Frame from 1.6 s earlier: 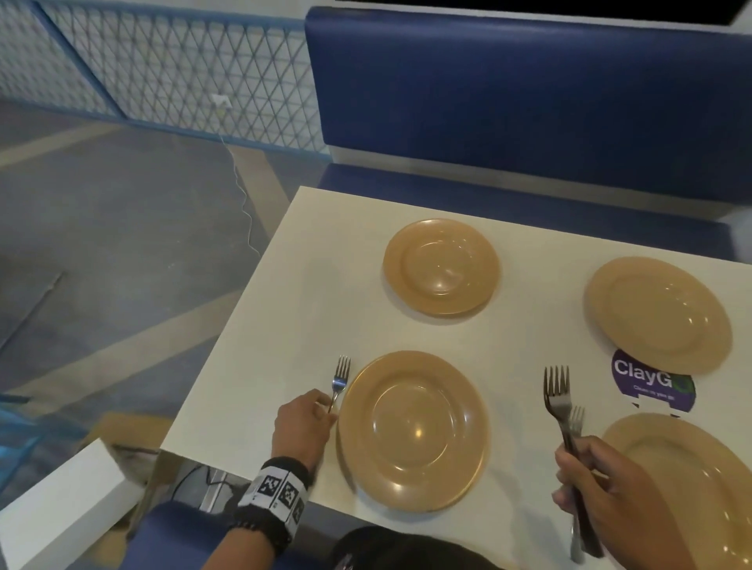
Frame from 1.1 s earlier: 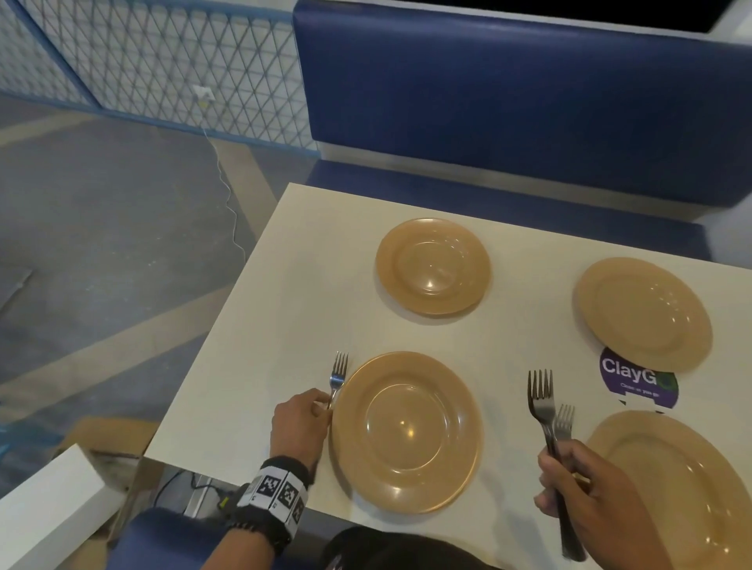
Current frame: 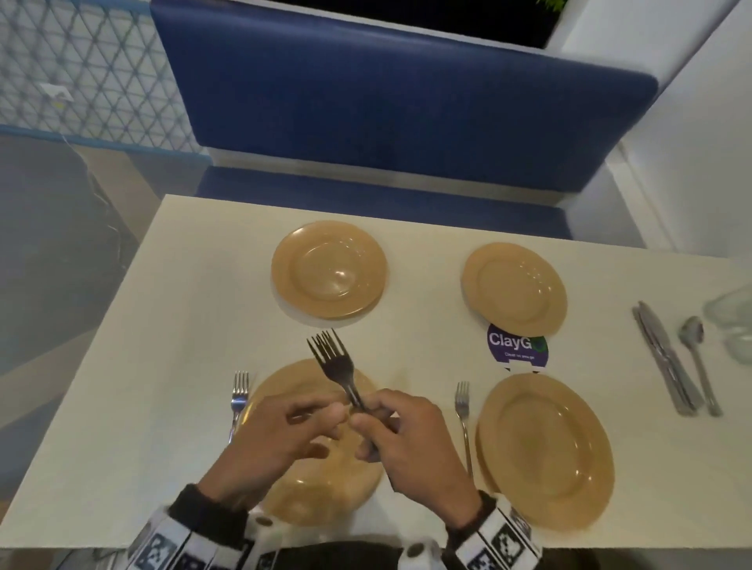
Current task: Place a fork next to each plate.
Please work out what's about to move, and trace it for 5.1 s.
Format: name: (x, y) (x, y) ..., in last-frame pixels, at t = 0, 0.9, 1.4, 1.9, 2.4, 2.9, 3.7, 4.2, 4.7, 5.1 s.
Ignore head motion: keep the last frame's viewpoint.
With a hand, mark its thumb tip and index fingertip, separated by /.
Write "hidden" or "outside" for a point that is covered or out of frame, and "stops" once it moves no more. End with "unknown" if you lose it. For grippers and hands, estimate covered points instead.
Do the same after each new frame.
metal fork: hidden (377, 354) (409, 292) (394, 282) stops
metal fork: (354, 394) (300, 394) (288, 384) (267, 373) (254, 364) (258, 365) (487, 339) (642, 367) (611, 307) (592, 296)
left hand: (341, 409)/(352, 410) (323, 367)/(335, 366) (311, 355)/(325, 358) (291, 360)/(305, 362) (280, 354)/(294, 359) (284, 354)/(298, 356) (449, 370)/(459, 395) (591, 348)/(593, 366) (589, 365)/(583, 359) (547, 424)/(545, 417)
right hand: (355, 414)/(352, 418) (419, 347)/(418, 332) (402, 280)/(405, 289) (382, 285)/(396, 277) (390, 276)/(390, 277) (389, 277)/(393, 280) (482, 320)/(482, 319) (638, 402)/(625, 396) (591, 308)/(590, 315) (572, 297)/(580, 303)

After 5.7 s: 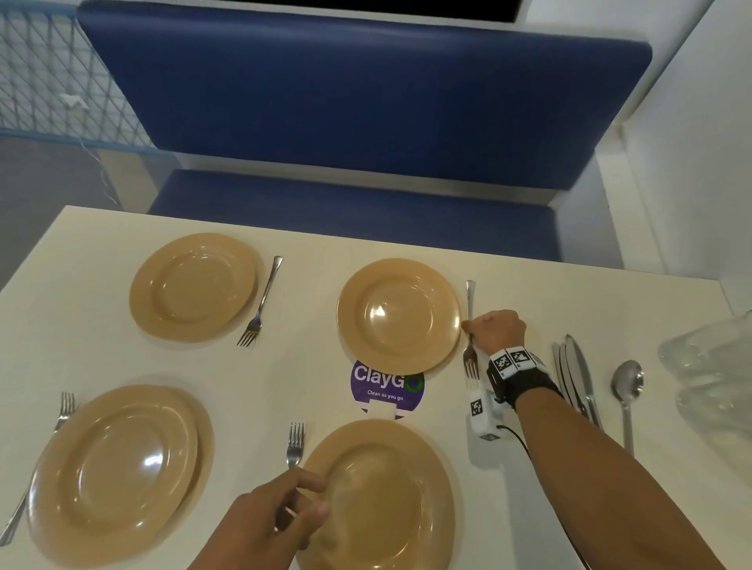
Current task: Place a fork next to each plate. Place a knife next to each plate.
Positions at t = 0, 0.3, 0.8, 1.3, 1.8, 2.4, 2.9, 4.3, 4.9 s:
metal table knife: hidden hidden hidden hidden hidden hidden (337, 426) (470, 535) (467, 531)
metal table knife: (576, 378) (576, 378) (576, 378) (575, 398) (561, 403) (471, 448) (312, 443) (252, 524) (258, 514)
left hand: (325, 508)/(331, 480) (330, 506)/(335, 481) (360, 507)/(363, 480) (387, 521)/(384, 506) (369, 529)/(366, 514) (406, 466)/(409, 467) (320, 436)/(351, 445) (268, 499)/(291, 507) (277, 483)/(298, 497)
right hand: (465, 325)/(471, 339) (466, 325)/(470, 340) (570, 369)/(562, 383) (559, 416)/(585, 416) (539, 435)/(560, 433) (459, 449)/(453, 455) (316, 445)/(311, 465) (456, 524)/(470, 534) (457, 539)/(470, 533)

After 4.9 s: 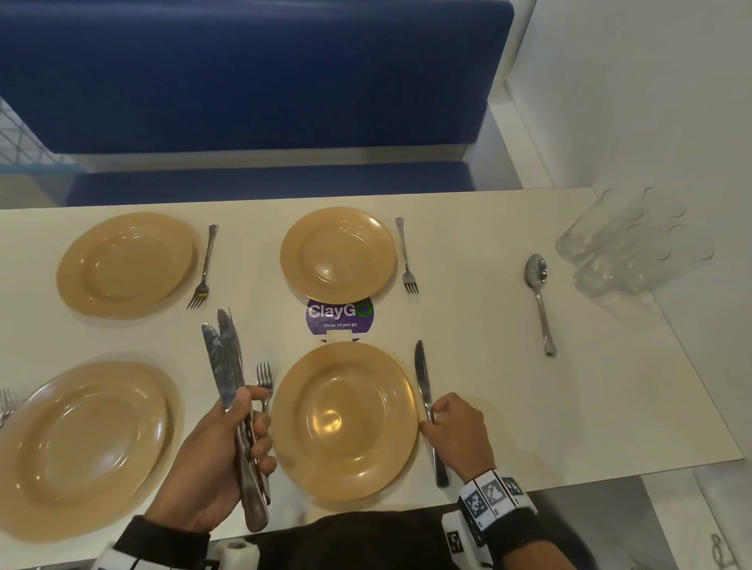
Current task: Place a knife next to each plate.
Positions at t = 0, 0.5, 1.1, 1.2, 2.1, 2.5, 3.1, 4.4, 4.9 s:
metal table knife: hidden hidden hidden hidden (199, 369) (203, 432) (209, 445) (217, 417) (217, 417)
metal table knife: (237, 417) (230, 425) (226, 431) (225, 431) (37, 449) outside outside outside outside
left hand: (249, 385)/(271, 393) (242, 392)/(265, 400) (236, 396)/(259, 401) (236, 400)/(260, 402) (64, 417)/(98, 414) outside outside outside outside/(7, 432)
right hand: (423, 421)/(432, 413) (421, 426)/(429, 418) (416, 428)/(434, 415) (428, 422)/(443, 409) (156, 403)/(160, 424) (177, 446)/(174, 457) (181, 460)/(191, 459) (174, 449)/(197, 428) outside

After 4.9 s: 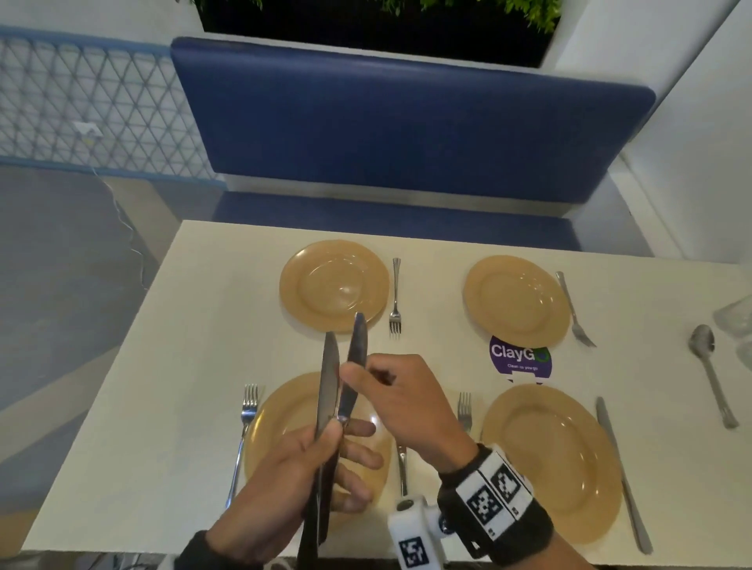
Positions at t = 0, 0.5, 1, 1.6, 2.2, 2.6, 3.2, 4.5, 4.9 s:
metal table knife: (345, 411) (369, 346) (226, 337) (250, 296) (264, 288) (267, 292) (272, 289) (277, 280) (277, 280)
metal table knife: (322, 444) (285, 449) (182, 293) (241, 264) (261, 258) (267, 254) (271, 252) (323, 314) (426, 309)
left hand: (343, 416)/(371, 431) (307, 424)/(339, 434) (220, 283)/(211, 271) (262, 286)/(255, 281) (275, 283)/(263, 278) (287, 275)/(266, 278) (294, 273)/(273, 278) (315, 327)/(312, 337) (390, 274)/(388, 280)
right hand: (347, 364)/(367, 400) (392, 306)/(379, 323) (231, 357)/(225, 351) (250, 313)/(255, 310) (261, 330)/(270, 331) (249, 333)/(269, 329) (264, 331)/(272, 325) (344, 283)/(341, 291) (463, 344)/(461, 343)

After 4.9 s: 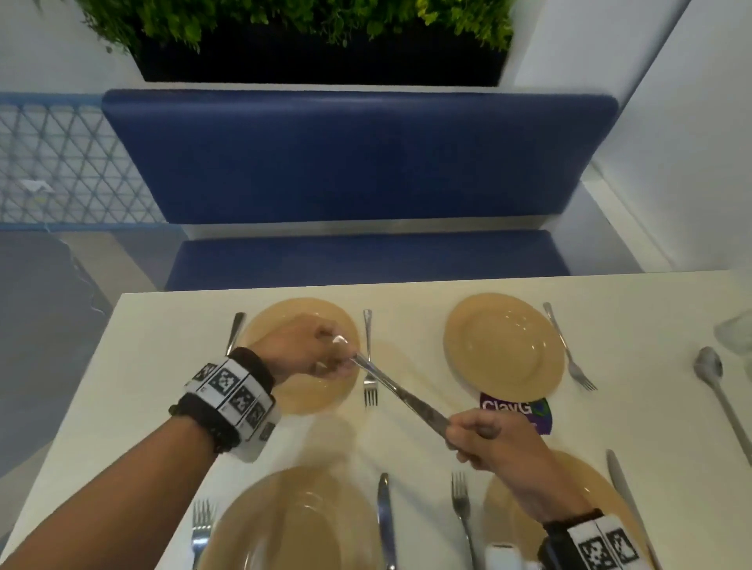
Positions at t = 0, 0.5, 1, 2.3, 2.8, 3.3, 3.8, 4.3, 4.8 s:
metal table knife: (235, 333) (235, 333) (235, 333) (235, 333) (235, 333) (220, 370) (225, 365) stops
metal table knife: (397, 391) (428, 363) (432, 354) stops
left hand: (351, 353)/(350, 359) (437, 343)/(415, 334) (432, 334)/(418, 323) (422, 322)/(419, 326) (353, 260)/(346, 268) (192, 386)/(191, 392) (202, 361)/(202, 366) (241, 331)/(223, 329) (238, 330)/(224, 327)
right hand: (446, 433)/(442, 433) (432, 390)/(432, 396) (432, 397)/(438, 396) (434, 396)/(445, 384) (365, 376)/(371, 370) (190, 435)/(213, 425) (200, 411)/(222, 401) (210, 411)/(230, 402) (204, 410)/(231, 396)

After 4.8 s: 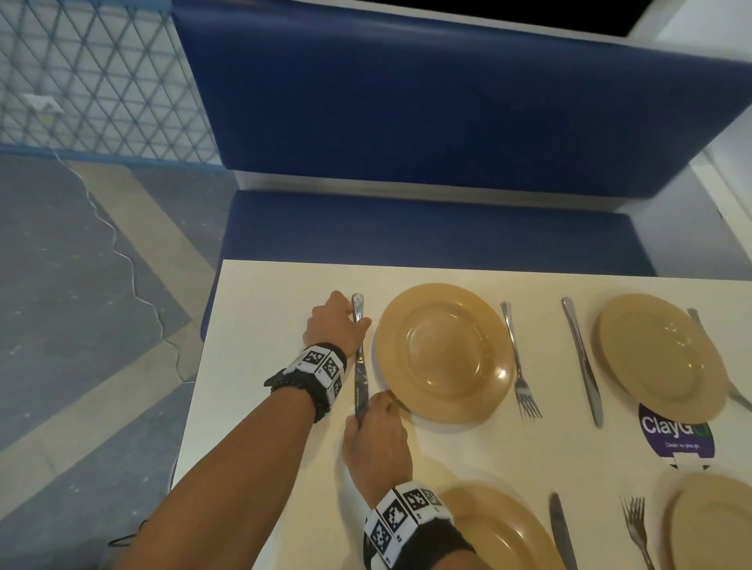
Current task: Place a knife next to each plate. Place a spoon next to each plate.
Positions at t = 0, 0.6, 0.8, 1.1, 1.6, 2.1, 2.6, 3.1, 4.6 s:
left hand: (368, 315)/(348, 310) (364, 305)/(340, 306) (334, 289)/(331, 296) (577, 361)/(525, 405) outside outside outside outside outside
right hand: (353, 411)/(374, 394) (349, 419)/(374, 400) (362, 413)/(377, 398) (494, 470)/(510, 497) outside outside outside outside outside

